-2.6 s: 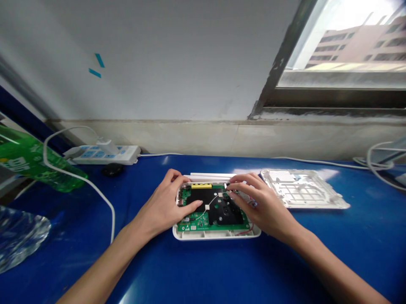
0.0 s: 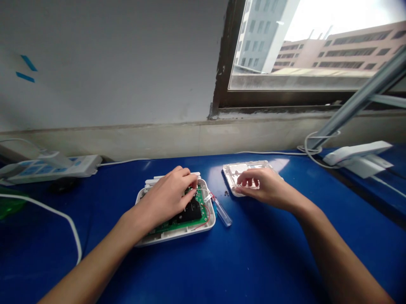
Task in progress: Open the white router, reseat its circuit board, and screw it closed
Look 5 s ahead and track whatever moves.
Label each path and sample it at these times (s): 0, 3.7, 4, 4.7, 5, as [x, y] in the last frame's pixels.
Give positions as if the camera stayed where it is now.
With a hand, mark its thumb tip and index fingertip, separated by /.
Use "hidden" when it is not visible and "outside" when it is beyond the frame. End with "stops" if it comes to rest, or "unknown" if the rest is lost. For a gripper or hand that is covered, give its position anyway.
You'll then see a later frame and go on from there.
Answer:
white perforated router cover: [252, 179] [130, 178] [131, 179] [134, 182] [135, 184]
blue fiber connector: hidden [186, 189] [187, 154] [178, 171] [180, 171]
left hand: [194, 188]/[194, 192] [100, 176]/[111, 166] [101, 177]/[113, 166] [105, 177]/[112, 163] [106, 175]/[111, 162]
right hand: [236, 187]/[240, 187] [184, 183]/[189, 181] [180, 165]/[185, 170] [183, 173]/[183, 171] [183, 174]/[184, 174]

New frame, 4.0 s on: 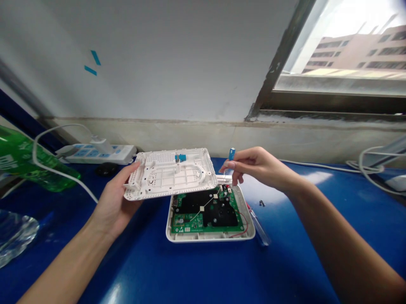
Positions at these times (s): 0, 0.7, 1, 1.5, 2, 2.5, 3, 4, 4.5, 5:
white perforated router cover: [172, 173] [172, 177] [174, 179] [182, 181] [181, 184] [183, 186] [184, 187] [179, 188] [175, 164] [187, 184]
blue fiber connector: [231, 156] [218, 172] [221, 173] [202, 166] [202, 170] [203, 170] [204, 171] [203, 175] [208, 171] hidden
left hand: [145, 167]/[154, 158] [147, 168]/[152, 155] [149, 166]/[152, 154] [158, 169]/[158, 154] [158, 169]/[158, 156] [157, 170]/[158, 157] [160, 168]/[160, 155] [150, 165]/[158, 153] [126, 154]/[158, 153] [160, 174]/[165, 158]
right hand: [225, 167]/[225, 172] [226, 176]/[222, 173] [225, 177]/[223, 176] [212, 168]/[211, 169] [216, 169]/[211, 175] [213, 170]/[209, 171] [213, 171]/[209, 176] [208, 177]/[206, 170] [210, 177]/[214, 170] [212, 203]/[198, 171]

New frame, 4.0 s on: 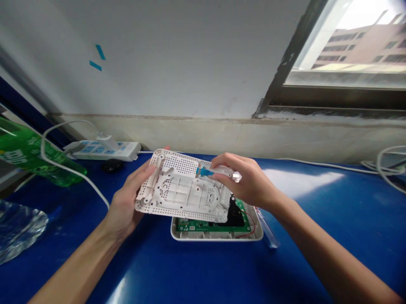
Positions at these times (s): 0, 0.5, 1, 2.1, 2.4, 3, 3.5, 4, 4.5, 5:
white router body with antennas: [216, 225] [216, 225] [216, 225] [216, 225] [216, 217] [214, 213] [215, 211] [212, 212] [208, 182] [212, 202]
white perforated router cover: [184, 186] [181, 161] [192, 182] [213, 211] [213, 211] [214, 211] [215, 210] [211, 213] [208, 200] hidden
left hand: [155, 162]/[163, 150] [131, 151]/[163, 150] [165, 171]/[170, 155] [193, 199]/[192, 179] [200, 240]/[202, 184] [199, 245]/[201, 181] [191, 196]/[187, 174] [193, 190]/[180, 166] [187, 202]/[183, 161] [186, 210]/[196, 188]
right hand: [214, 175]/[212, 168] [216, 175]/[220, 168] [218, 202]/[204, 169] [244, 242]/[209, 184] [238, 246]/[210, 185] [241, 243]/[219, 190] [239, 244]/[226, 188] [239, 242]/[225, 184] [236, 192]/[246, 161] [249, 204]/[251, 190]

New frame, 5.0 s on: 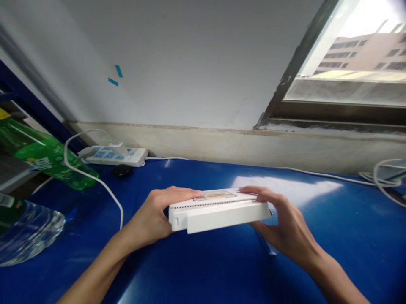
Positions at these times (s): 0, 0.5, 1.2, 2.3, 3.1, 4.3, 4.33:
white router body with antennas: [217, 209] [213, 209] [214, 207] [214, 205] [215, 201] stops
left hand: [193, 216]/[202, 197] [192, 211]/[205, 198] [195, 212]/[206, 195] [201, 212]/[203, 193] [195, 209]/[197, 188] [196, 213]/[195, 191] [197, 214]/[194, 191]
right hand: [250, 213]/[252, 199] [257, 214]/[242, 217] [239, 218]/[239, 207] [240, 216]/[228, 209] [240, 208]/[246, 188] [239, 202]/[253, 195] [239, 199]/[254, 195]

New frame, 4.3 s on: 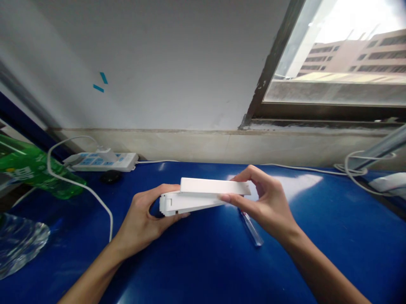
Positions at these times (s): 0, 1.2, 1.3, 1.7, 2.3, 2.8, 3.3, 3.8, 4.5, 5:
white router body with antennas: [202, 198] [203, 209] [205, 209] [207, 211] [210, 212] [199, 221] [197, 217] [211, 218] stops
white perforated router cover: hidden [203, 216] [204, 216] [207, 218] [209, 219] [199, 225] [197, 219] [211, 220] stops
clear screwdriver handle: [254, 232] [254, 232] [254, 232] [254, 232] [254, 232] [254, 232] [257, 235] [287, 200] [284, 208] [291, 203]
screwdriver shaft with red collar: [240, 207] [240, 207] [240, 207] [240, 207] [240, 207] [240, 207] [240, 210] [252, 184] [245, 191] [214, 160]
left hand: [185, 213]/[182, 191] [186, 203]/[185, 188] [188, 204]/[187, 189] [190, 209]/[190, 189] [192, 211]/[191, 191] [187, 200]/[185, 192] [184, 195]/[174, 190] [206, 191]/[202, 191] [247, 185]/[243, 188] [217, 150]/[219, 156]
right hand: [222, 195]/[236, 190] [208, 180]/[214, 185] [208, 184]/[214, 185] [213, 183]/[216, 186] [209, 188]/[210, 190] [233, 163]/[231, 174] [246, 217]/[238, 208] [257, 191]/[245, 185] [250, 199]/[247, 193] [256, 192]/[254, 189]

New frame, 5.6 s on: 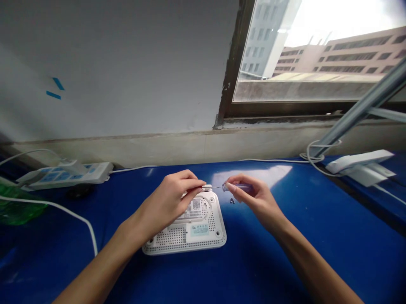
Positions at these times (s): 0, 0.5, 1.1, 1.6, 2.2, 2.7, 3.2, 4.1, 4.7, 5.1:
clear screwdriver handle: [239, 187] [232, 193] [252, 185] [275, 197] [275, 195] [270, 194] [264, 199] [259, 200] [258, 201] [254, 201]
screwdriver shaft with red collar: [201, 187] [212, 192] [234, 182] [258, 199] [258, 196] [253, 196] [246, 201] [240, 203] stops
small black screw: hidden hidden hidden hidden [239, 199] [234, 199] [228, 203] hidden hidden hidden
left hand: [203, 188]/[212, 186] [209, 196]/[211, 181] [202, 174]/[201, 171] [232, 221]/[230, 200] [231, 218]/[228, 200] [227, 207]/[228, 199] [228, 205]/[232, 207] [223, 207]/[225, 210] [220, 207]/[222, 211] [217, 205]/[218, 210]
right hand: [226, 186]/[225, 187] [222, 199]/[220, 193] [240, 185]/[234, 179] [255, 197]/[256, 202] [255, 198]/[257, 203] [252, 199]/[252, 203] [247, 205]/[249, 210] [241, 206]/[244, 211] [241, 207]/[243, 213] [240, 202]/[236, 197]

